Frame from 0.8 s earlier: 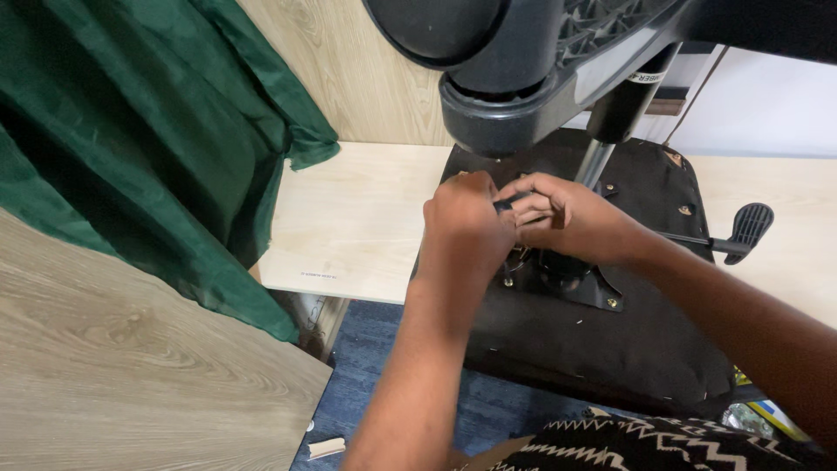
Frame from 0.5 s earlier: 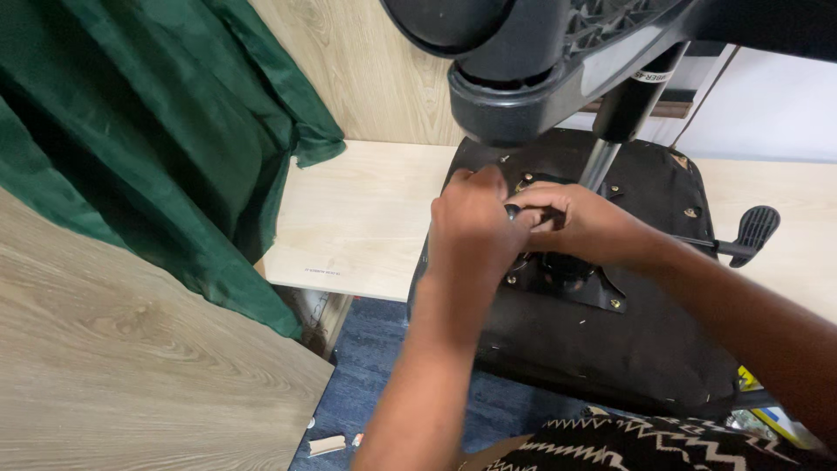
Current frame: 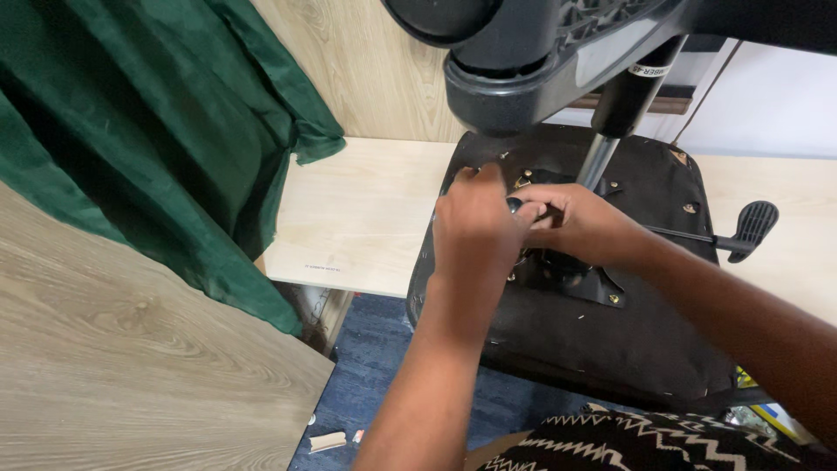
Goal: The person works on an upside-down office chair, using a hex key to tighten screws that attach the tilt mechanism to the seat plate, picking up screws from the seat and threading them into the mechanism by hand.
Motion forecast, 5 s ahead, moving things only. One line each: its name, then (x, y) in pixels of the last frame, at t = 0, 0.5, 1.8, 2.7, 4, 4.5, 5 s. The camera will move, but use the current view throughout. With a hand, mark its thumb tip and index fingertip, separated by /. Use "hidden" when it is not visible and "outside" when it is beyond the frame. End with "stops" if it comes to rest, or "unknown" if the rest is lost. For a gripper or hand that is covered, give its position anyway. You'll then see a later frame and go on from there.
black-handled screwdriver: (514, 207) (516, 210) (524, 205) (528, 207) (526, 203) (526, 205) (535, 203)
left hand: (538, 206)/(501, 190) (536, 207)/(502, 192) (526, 199)/(519, 192) (552, 211)/(512, 194) (543, 204)/(519, 184) (540, 212)/(521, 187) (554, 214)/(527, 185)
right hand: (517, 242)/(498, 212) (525, 246)/(517, 230) (528, 232)/(512, 196) (526, 243)/(512, 216) (532, 224)/(518, 197) (527, 228)/(515, 186) (542, 226)/(527, 181)

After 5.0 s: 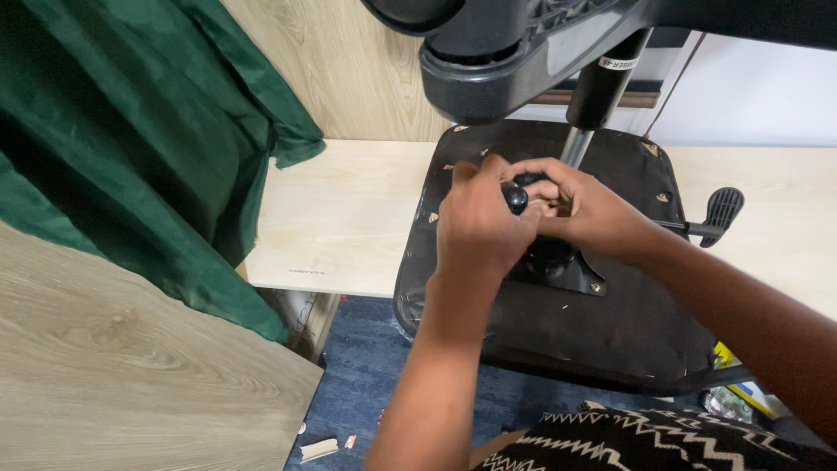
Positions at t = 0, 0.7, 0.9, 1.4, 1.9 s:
black-handled screwdriver: (514, 199) (519, 203) (521, 209) (525, 209) (528, 221)
left hand: (533, 209)/(505, 181) (508, 220)/(486, 172) (508, 238)/(495, 204) (527, 237)/(518, 225) (536, 248)/(534, 225)
right hand: (522, 221)/(506, 177) (531, 223)/(512, 176) (532, 222)/(511, 184) (537, 211)/(514, 185) (533, 218)/(516, 190)

